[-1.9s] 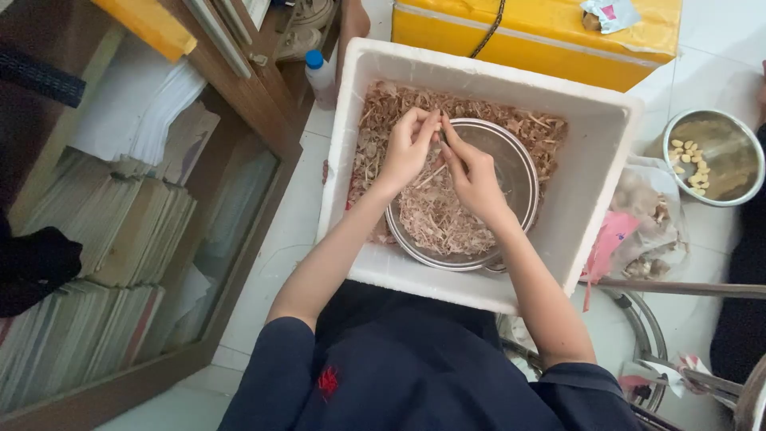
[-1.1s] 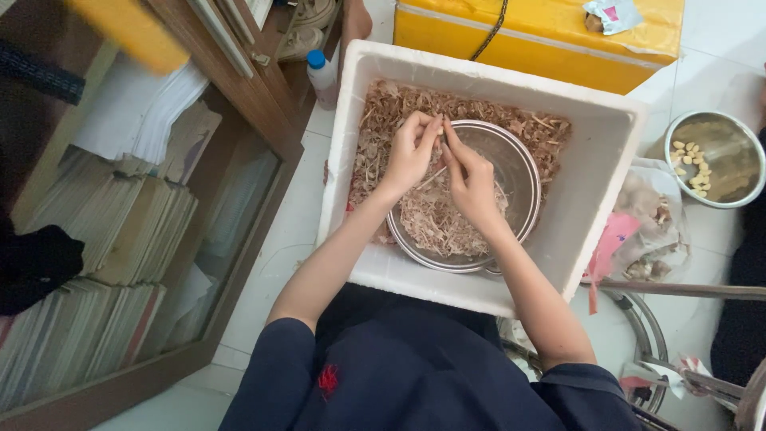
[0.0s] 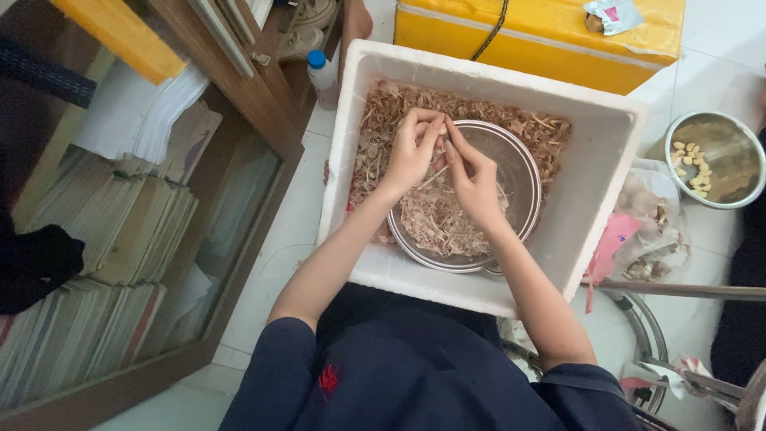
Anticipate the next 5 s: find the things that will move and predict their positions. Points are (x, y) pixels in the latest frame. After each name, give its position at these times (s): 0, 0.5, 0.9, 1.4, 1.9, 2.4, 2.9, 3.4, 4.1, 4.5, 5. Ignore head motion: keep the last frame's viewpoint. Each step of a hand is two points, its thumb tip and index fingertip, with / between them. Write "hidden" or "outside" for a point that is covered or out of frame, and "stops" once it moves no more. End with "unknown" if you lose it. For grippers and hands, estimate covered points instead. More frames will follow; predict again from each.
left hand: (442, 118)/(443, 119) (440, 117)/(441, 114) (436, 113)/(440, 115) (446, 115)/(442, 114) (439, 111)/(436, 111) (439, 109)/(436, 104) (444, 125)/(439, 106) (444, 124)/(445, 107) (447, 133)/(447, 108) stops

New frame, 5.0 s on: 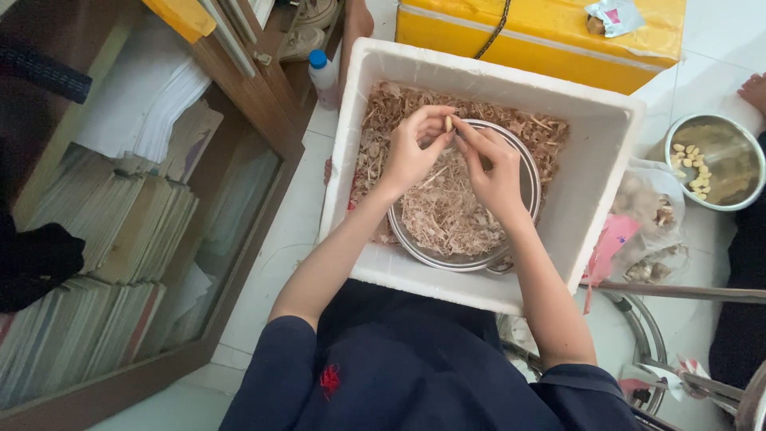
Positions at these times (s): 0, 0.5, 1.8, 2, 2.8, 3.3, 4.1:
small knife: (458, 135) (457, 135) (457, 135) (458, 134) (470, 130) stops
right hand: (462, 142)/(454, 121) (461, 144)/(452, 123) (462, 141)/(454, 122) (463, 141)/(455, 122) (472, 135)/(464, 114) stops

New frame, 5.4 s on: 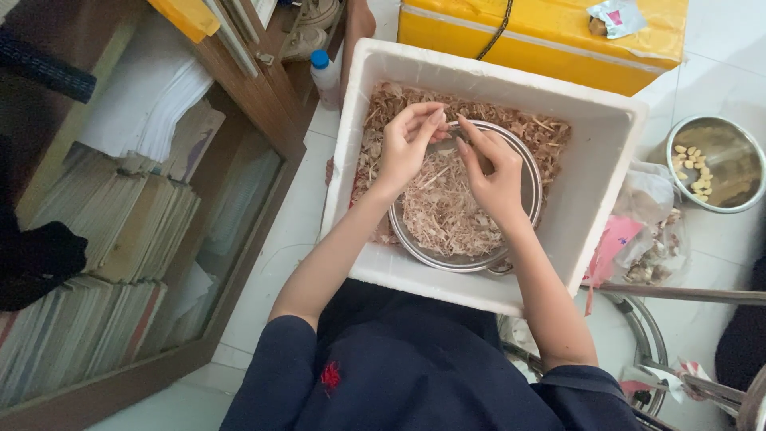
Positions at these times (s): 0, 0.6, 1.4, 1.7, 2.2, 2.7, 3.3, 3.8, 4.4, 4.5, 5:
garlic clove: (442, 119) (446, 123) (451, 121) stops
small knife: (457, 134) (456, 136) (456, 136) (457, 137) (457, 138) (458, 138) (460, 138) (462, 137) (469, 133) (472, 132) (480, 130)
left hand: (442, 114)/(443, 107) (443, 115)/(448, 112) (450, 121)/(451, 118) (451, 121)/(452, 119) (450, 120)/(452, 119) (452, 120)/(452, 120) (455, 122)/(456, 123) (454, 119)/(457, 122) stops
right hand: (462, 144)/(461, 119) (459, 146)/(456, 121) (459, 146)/(454, 123) (461, 143)/(456, 123) (462, 146)/(455, 123) (462, 145)/(456, 123) (465, 143)/(460, 123) (465, 142)/(459, 122) (470, 141)/(466, 119) (472, 140)/(470, 119) (480, 136)/(478, 116)

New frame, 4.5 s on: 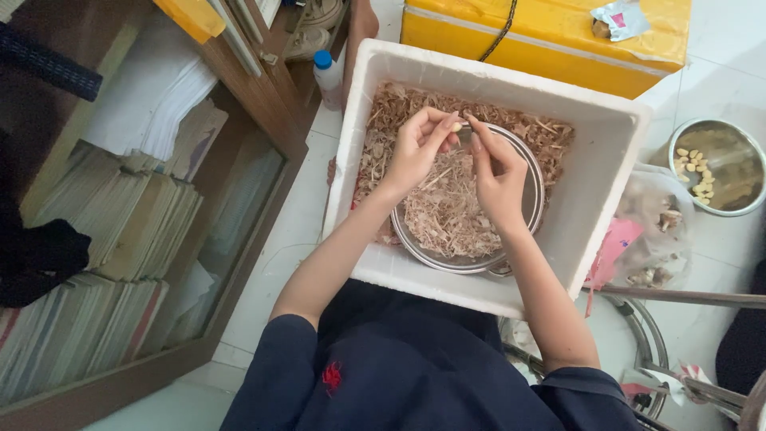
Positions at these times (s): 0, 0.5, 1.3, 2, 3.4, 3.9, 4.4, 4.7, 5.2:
small knife: (473, 132) (481, 129) (462, 136) (463, 137) (464, 147) (476, 133) (466, 133) stops
left hand: (455, 118)/(459, 119) (451, 113)/(458, 116) (453, 118)/(451, 114) (449, 117)/(442, 113) (460, 124)/(455, 114) (462, 125)/(455, 104) (458, 132)/(459, 107) stops
right hand: (473, 140)/(471, 118) (481, 136)/(479, 116) (464, 144)/(461, 120) (468, 146)/(464, 124) (466, 156)/(462, 140) (473, 143)/(475, 121) (468, 144)/(466, 122) stops

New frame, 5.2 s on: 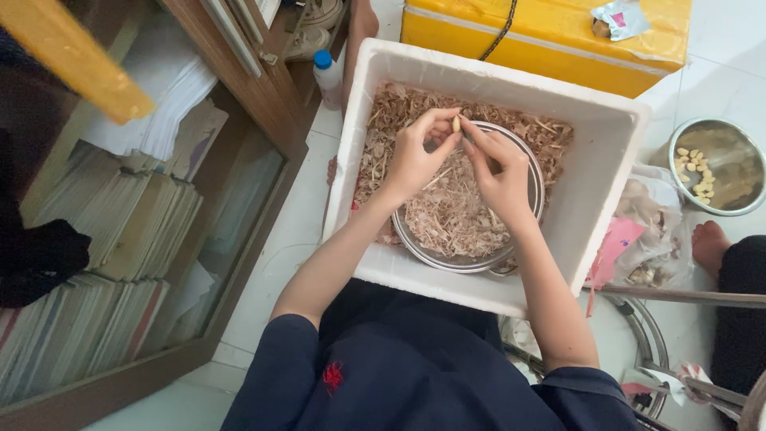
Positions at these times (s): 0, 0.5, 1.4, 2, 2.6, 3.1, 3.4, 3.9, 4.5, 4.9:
small knife: (464, 135) (464, 135) (470, 132) (468, 134) (479, 128) (488, 127) (480, 128) (465, 134) stops
right hand: (465, 145)/(462, 123) (465, 147)/(463, 123) (474, 143)/(470, 121) (469, 143)/(463, 124) (483, 135)/(479, 115) (490, 132)/(488, 112) (481, 136)/(480, 116) (465, 147)/(464, 123) stops

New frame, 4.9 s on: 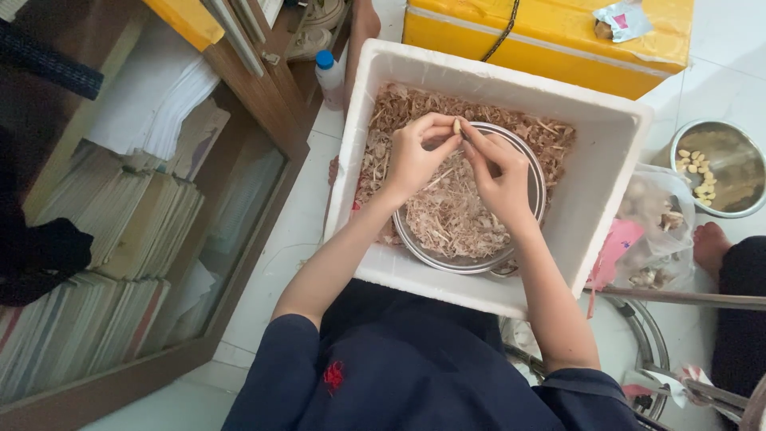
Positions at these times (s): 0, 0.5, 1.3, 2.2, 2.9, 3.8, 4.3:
small knife: (463, 136) (464, 137) (466, 137) (481, 130) (466, 135) stops
right hand: (464, 148)/(461, 125) (467, 146)/(460, 125) (469, 146)/(463, 126) (486, 139)/(480, 117) (469, 147)/(464, 124) (474, 142)/(469, 119) (473, 144)/(471, 122)

